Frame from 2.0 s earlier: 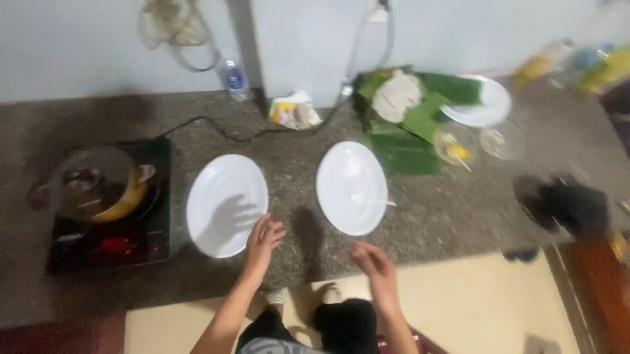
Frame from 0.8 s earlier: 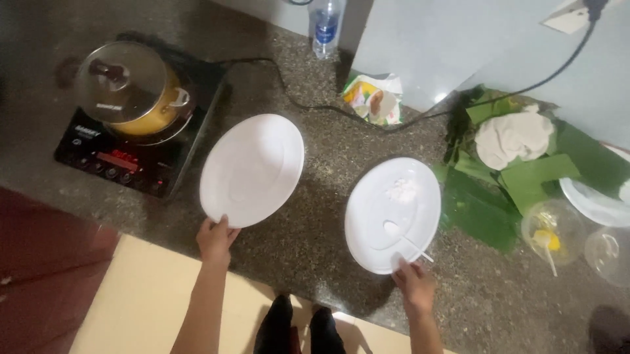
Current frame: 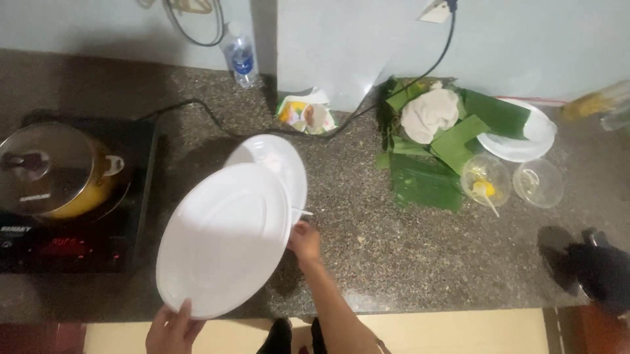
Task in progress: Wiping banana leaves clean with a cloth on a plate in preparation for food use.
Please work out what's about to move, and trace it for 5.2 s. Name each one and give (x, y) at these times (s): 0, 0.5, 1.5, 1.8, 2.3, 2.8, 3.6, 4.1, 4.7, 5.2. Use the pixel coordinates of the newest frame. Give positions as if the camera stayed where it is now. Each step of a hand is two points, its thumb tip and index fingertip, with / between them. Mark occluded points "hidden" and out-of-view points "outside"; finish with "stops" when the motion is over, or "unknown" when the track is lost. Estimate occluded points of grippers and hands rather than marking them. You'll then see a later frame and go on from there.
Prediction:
empty white oval plate: (224, 241) (272, 233) (362, 214) stops
white oval plate with flour and spoon: (270, 177) (239, 177) (249, 190) stops
small light green leaf scrap: (383, 160) (383, 160) (383, 160) (383, 160) (384, 159) (390, 163) (309, 172) (216, 79) stops
small dark green leaf scrap: hidden hidden (430, 184) (416, 178) hidden hidden hidden (230, 87) (243, 88) (243, 88)
small dark green leaf scrap: hidden hidden hidden hidden hidden hidden (410, 202) (412, 196) (389, 199) (255, 122)
left hand: (188, 303)/(183, 300) (234, 291)/(226, 282) (336, 279)/(327, 278) (323, 280)/(317, 277) (331, 280)/(326, 276) (344, 272)/(341, 267) (310, 166)/(309, 173) (220, 97)/(207, 95) (390, 202)/(387, 201) (248, 120)/(250, 114)
right hand: (286, 230)/(287, 226) (318, 247)/(313, 244) (436, 202)/(435, 191) (415, 184)/(420, 174) (389, 166)/(390, 154) (391, 162)/(391, 164) (410, 211)/(412, 202) (404, 208)/(405, 203) (384, 208)/(384, 202) (396, 216)/(396, 207)

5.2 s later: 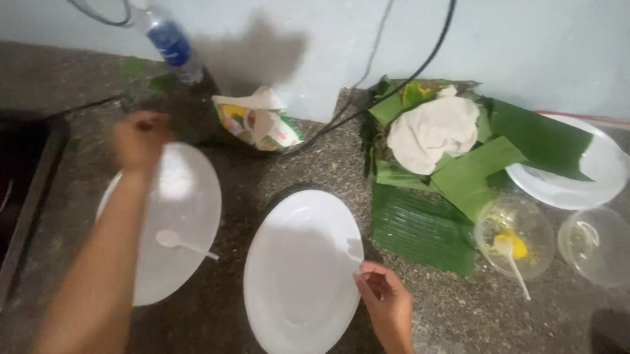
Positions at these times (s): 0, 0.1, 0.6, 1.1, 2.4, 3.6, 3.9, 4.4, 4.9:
empty white oval plate: (303, 275) (303, 275) (303, 275) (303, 275) (303, 275) (318, 284) (313, 281) stops
wide rectangular banana leaf piece: (422, 228) (422, 228) (422, 228) (425, 230) (317, 285) (313, 268) (317, 259) (310, 262) (320, 262)
white cloth: (433, 132) (433, 132) (433, 132) (433, 132) (433, 132) (352, 304) (304, 277) (354, 259) (317, 258)
small dark green leaf scrap: (169, 130) (148, 95) (167, 81) (167, 81) hidden hidden hidden hidden hidden
left hand: (163, 126)/(166, 118) (148, 107)/(137, 100) (250, 234)/(239, 207) (264, 294)/(235, 270) (293, 317)/(284, 291) (274, 294)/(270, 258) (289, 322)/(287, 290) (298, 325)/(283, 287) (311, 330)/(306, 298)
right hand: (358, 283)/(362, 268) (364, 283)/(367, 273) (443, 215)/(457, 192) (392, 256)/(412, 227) (389, 242)/(400, 219) (356, 295)/(360, 281) (279, 308)/(275, 279) (356, 249)/(348, 235) (316, 272)/(287, 254)

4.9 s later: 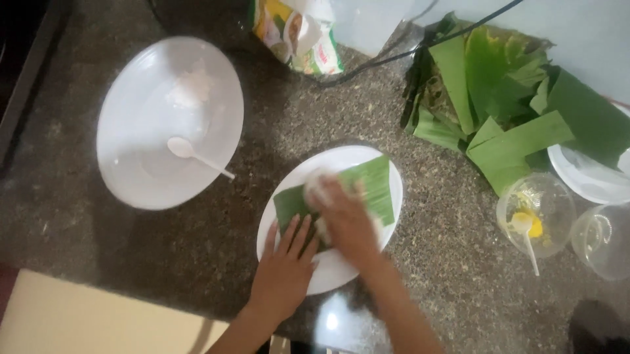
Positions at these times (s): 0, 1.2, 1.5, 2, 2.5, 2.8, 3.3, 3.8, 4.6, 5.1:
empty white oval plate: (330, 219) (341, 222) (347, 224) (353, 230) stops
wide rectangular banana leaf piece: (335, 204) (322, 227) (322, 232) (336, 219) (350, 236) (350, 237) (358, 229) (346, 244) (368, 247) (353, 230)
white cloth: (333, 199) (371, 275) (365, 288) (419, 279) (357, 237) (354, 207) (323, 217) (371, 196) (513, 307) (343, 241)
left hand: (319, 264)/(318, 234) (282, 235)/(271, 200) (291, 245)/(272, 210) (335, 287)/(345, 261) (313, 262)/(334, 235) (308, 251)/(331, 241) (336, 277)/(333, 250) (347, 284)/(348, 245) (328, 291)/(351, 278) (310, 237)/(305, 216)
right hand: (332, 210)/(307, 187) (364, 249)/(378, 230) (363, 261)/(375, 262) (462, 250)/(444, 248) (347, 255)/(354, 241) (365, 236)/(346, 202) (336, 245)/(318, 217) (364, 201)/(356, 212) (607, 278)/(586, 261) (344, 269)/(343, 252)

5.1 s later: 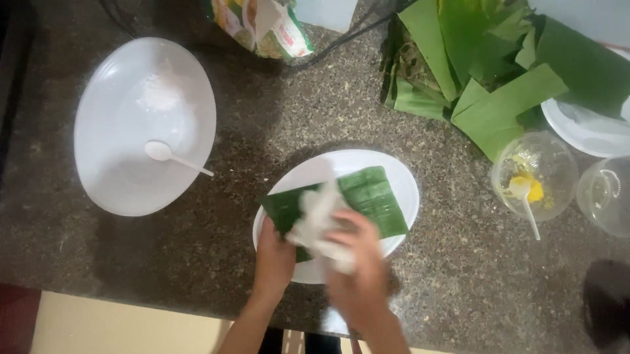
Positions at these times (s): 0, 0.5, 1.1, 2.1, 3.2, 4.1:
wide rectangular banana leaf piece: (337, 212) (328, 218) (335, 217) (342, 207) (337, 197) (337, 233)
white cloth: (321, 224) (382, 180) (357, 176) (383, 195) (421, 232) (395, 224)
left hand: (293, 224)/(288, 204) (293, 226)/(297, 216) (296, 224)/(303, 235) (300, 199)/(293, 179) (351, 255)/(352, 222) (334, 239)/(314, 203)
right hand: (321, 251)/(322, 235) (386, 213)/(380, 174) (353, 218)/(338, 191) (402, 215)/(384, 208) (427, 217)/(434, 204) (408, 227)/(415, 219)

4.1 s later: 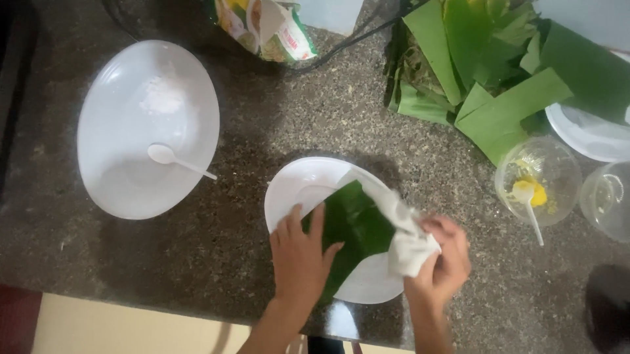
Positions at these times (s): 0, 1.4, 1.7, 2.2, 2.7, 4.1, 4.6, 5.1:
wide rectangular banana leaf piece: (343, 236) (339, 228) (336, 232) (347, 235) (327, 229) (357, 225) (362, 229) (374, 218)
white cloth: (402, 228) (344, 210) (392, 209) (433, 227) (438, 261) (377, 198) (334, 221) (449, 240)
left hand: (339, 241)/(319, 205) (329, 257)/(311, 267) (330, 253)/(323, 216) (335, 245)/(321, 212) (324, 241)/(297, 213) (326, 270)/(326, 239) (323, 249)/(313, 210) (316, 234)/(315, 237)
right hand: (414, 231)/(422, 223) (342, 235)/(330, 206) (386, 234)/(384, 221) (441, 251)/(447, 234) (450, 282)/(462, 270) (392, 205)/(378, 191) (342, 235)/(333, 217) (461, 246)/(465, 228)

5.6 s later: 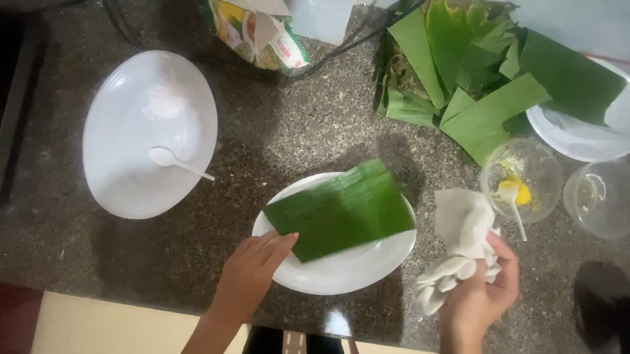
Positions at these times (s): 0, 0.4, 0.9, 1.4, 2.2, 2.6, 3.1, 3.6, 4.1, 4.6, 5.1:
wide rectangular banana leaf piece: (340, 210) (356, 205) (348, 211) (345, 194) (337, 228) (354, 243) (310, 136) (304, 135) stops
white cloth: (459, 248) (307, 202) (419, 232) (402, 247) (326, 220) (438, 232) (358, 195) (362, 177) (378, 189) (384, 195) (317, 215)
narrow banana leaf strip: (495, 105) (495, 105) (495, 105) (495, 105) (495, 105) (495, 105) (495, 105) (516, 94) (486, 92) (318, 227) (355, 228)
left hand: (273, 254)/(293, 239) (312, 251)/(312, 234) (319, 225)/(311, 206) (304, 183)/(306, 175) (306, 272)/(317, 262) (286, 262)/(307, 239) (266, 120)/(267, 110) (491, 133)/(490, 99) (473, 112)/(478, 81) (293, 241)/(294, 229) (305, 236)/(303, 220)
right hand: (467, 256)/(479, 237) (315, 232)/(311, 212) (435, 248)/(430, 223) (418, 260)/(419, 234) (340, 242)/(328, 230) (456, 238)/(460, 219) (370, 210)/(365, 196) (369, 206)/(371, 211) (374, 206)/(373, 197) (399, 214)/(396, 199) (326, 243)/(315, 219)

